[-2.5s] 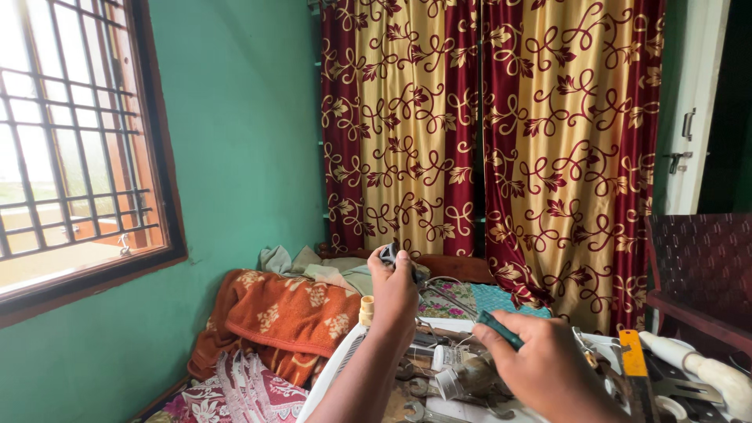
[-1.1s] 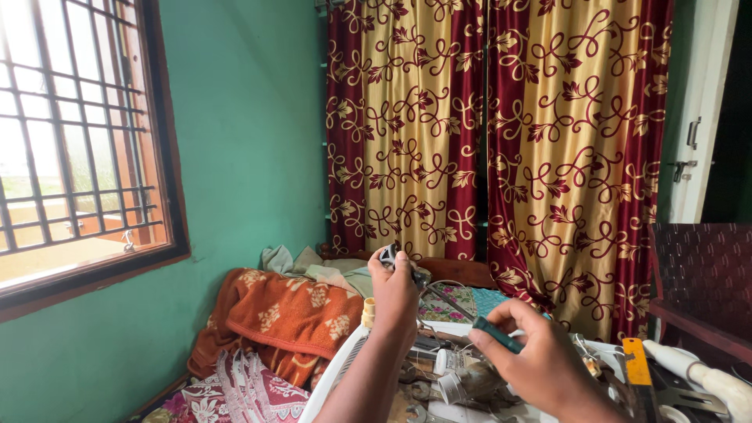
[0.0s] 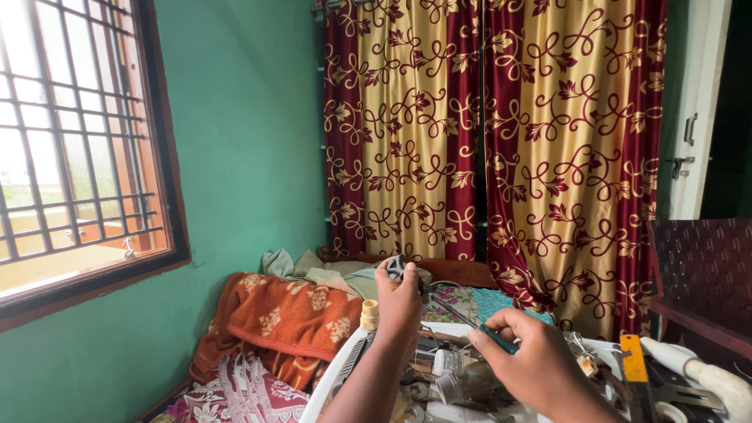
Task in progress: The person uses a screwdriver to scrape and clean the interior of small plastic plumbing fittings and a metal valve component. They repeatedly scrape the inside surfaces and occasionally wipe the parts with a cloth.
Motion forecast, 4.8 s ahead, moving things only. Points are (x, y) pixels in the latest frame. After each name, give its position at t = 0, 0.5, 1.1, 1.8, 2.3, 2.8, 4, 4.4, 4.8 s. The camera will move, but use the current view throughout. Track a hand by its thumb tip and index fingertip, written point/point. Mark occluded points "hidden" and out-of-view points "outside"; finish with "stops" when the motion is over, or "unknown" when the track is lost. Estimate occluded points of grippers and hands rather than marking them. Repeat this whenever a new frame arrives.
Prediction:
green-handled screwdriver: (477, 328) (497, 298) (536, 284) (519, 294) (515, 297) (570, 267) (560, 272) (562, 275) (537, 284)
dark tap valve with T-handle: (407, 273) (412, 277) (469, 295) (473, 306) (471, 304) (492, 281) (491, 287) (492, 290) (481, 300)
left hand: (411, 266)/(402, 260) (415, 260)/(414, 266) (489, 295)/(461, 286) (474, 314)/(463, 318) (474, 313)/(463, 321) (469, 278)/(473, 289) (487, 299)/(471, 291) (488, 299)/(468, 292) (482, 319)/(465, 278)
right hand: (471, 332)/(484, 330) (493, 314)/(498, 334) (498, 314)/(533, 329) (488, 323)/(511, 335) (489, 327)/(501, 327) (528, 294)/(550, 306) (532, 298)/(540, 312) (530, 303)/(536, 313) (511, 308)/(526, 322)

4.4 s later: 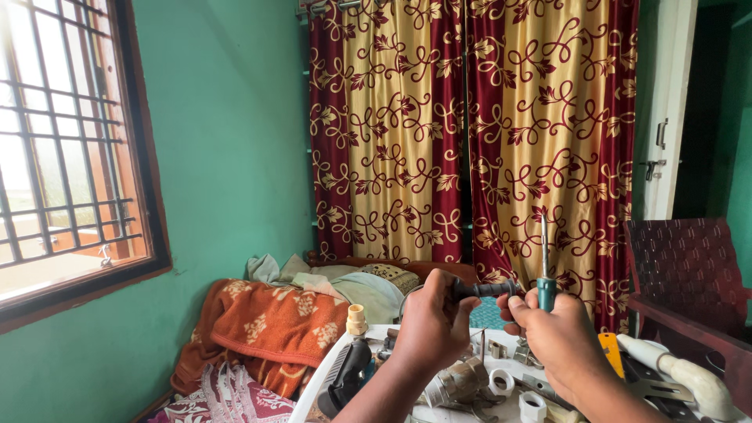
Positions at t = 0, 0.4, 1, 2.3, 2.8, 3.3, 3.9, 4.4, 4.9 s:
green-handled screwdriver: (545, 274) (522, 283) (509, 293) (487, 307) (495, 326) (490, 331) (491, 326) (497, 333) (489, 330)
dark tap valve with T-handle: (478, 290) (468, 300) (453, 303) (417, 298) (417, 306) (420, 316) (420, 316) (421, 311) (421, 309)
left hand: (474, 299)/(455, 292) (468, 319)/(452, 278) (451, 312)/(446, 283) (430, 280)/(413, 292) (433, 287)/(409, 301) (406, 300)/(411, 301) (402, 302)/(407, 304) (404, 298)/(408, 301) (404, 305)/(404, 305)
right hand: (515, 302)/(521, 312) (497, 307)/(512, 321) (473, 324)/(507, 340) (493, 310)/(495, 303) (504, 316)/(506, 339) (496, 337)/(500, 342) (487, 338)/(489, 315) (507, 323)/(503, 344) (490, 324)/(514, 357)

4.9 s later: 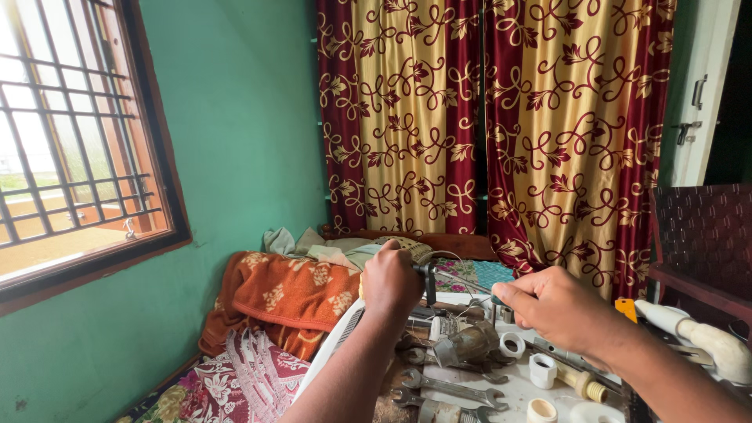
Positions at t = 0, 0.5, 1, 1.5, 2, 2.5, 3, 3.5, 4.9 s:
right hand: (493, 288)/(516, 320) (493, 292)/(496, 282) (498, 293)/(498, 286) (498, 292)/(505, 319) (494, 288)/(507, 313) (498, 291)/(507, 309) (493, 292)/(498, 316) (492, 301)/(501, 296) (499, 299)/(497, 333)

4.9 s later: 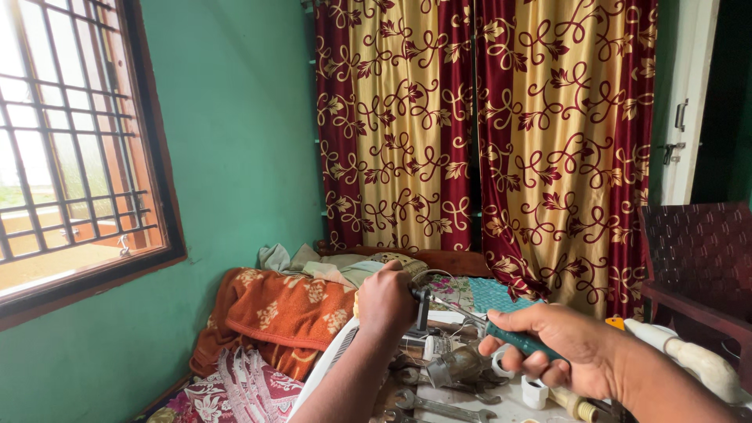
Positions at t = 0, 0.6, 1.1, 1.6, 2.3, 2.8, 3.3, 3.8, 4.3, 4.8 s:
green-handled screwdriver: (485, 325) (489, 311) (489, 304) (486, 312) (489, 299) (490, 301) (494, 301) (489, 300) (487, 297) (492, 294)
right hand: (495, 317)/(493, 351) (485, 322)/(497, 309) (493, 296)/(507, 298) (490, 313)/(523, 347) (488, 311)/(492, 285) (494, 302)/(495, 293) (485, 312)/(493, 288) (491, 312)/(489, 292) (502, 314)/(499, 299) (504, 307)/(512, 291)

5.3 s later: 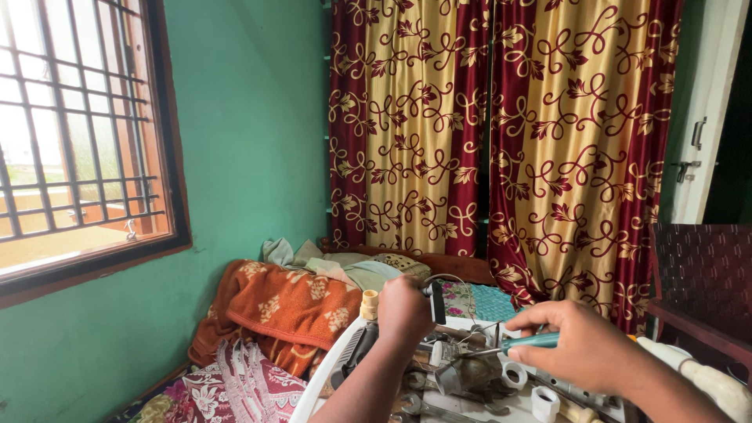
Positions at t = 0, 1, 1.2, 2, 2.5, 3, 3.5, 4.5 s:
green-handled screwdriver: (505, 345) (520, 282) (525, 280) (557, 266) (550, 269) (554, 267) (548, 268) (516, 290)
dark tap valve with T-handle: (432, 295) (470, 311) (474, 312) (493, 297) (495, 300) (495, 296) (495, 295) (502, 308)
left hand: (432, 295)/(428, 290) (469, 320)/(461, 309) (473, 323)/(462, 314) (497, 302)/(498, 297) (500, 307)/(498, 304) (497, 299)/(498, 297) (477, 280)/(495, 295) (510, 314)/(505, 323)
right hand: (509, 353)/(505, 328) (482, 329)/(519, 333) (489, 328)/(526, 330) (527, 304)/(534, 307) (529, 299)/(540, 309) (531, 296)/(538, 307) (522, 302)/(537, 312) (508, 323)/(511, 294)

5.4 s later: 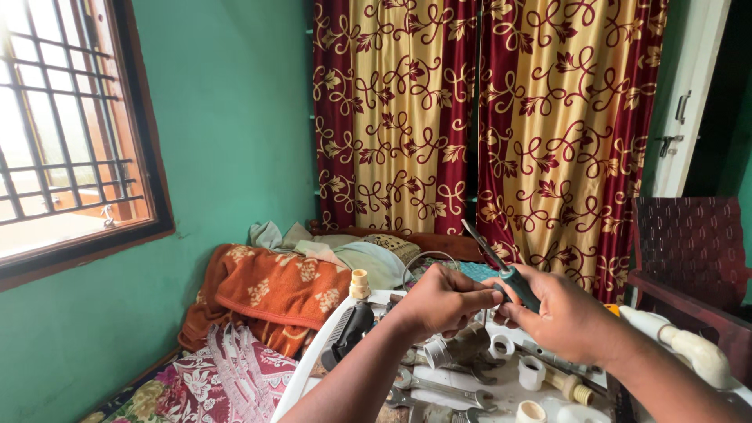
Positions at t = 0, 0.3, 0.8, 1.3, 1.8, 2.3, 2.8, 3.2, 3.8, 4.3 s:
green-handled screwdriver: (505, 269) (524, 257) (554, 230) (548, 234) (544, 241) (539, 244) (531, 257) (547, 243) (546, 245) (534, 261)
dark tap valve with T-handle: (495, 290) (507, 290) (501, 268) (500, 274) (498, 288) (497, 282) (493, 273) (491, 264) (492, 268) (482, 271)
left hand: (496, 296)/(492, 310) (501, 299)/(500, 307) (482, 269)/(483, 271) (490, 280)/(496, 276) (490, 293)/(491, 291) (490, 286)/(488, 284) (486, 275)/(484, 266) (476, 261)/(481, 259) (480, 272)/(477, 267) (486, 278)/(481, 268)
right hand: (499, 307)/(489, 292) (508, 300)/(505, 285) (525, 275)/(537, 273) (521, 278)/(535, 277) (519, 290)/(536, 279) (516, 284)/(526, 278) (507, 283)/(509, 286) (513, 274)/(527, 274) (515, 274)/(527, 274) (516, 284)/(512, 283)

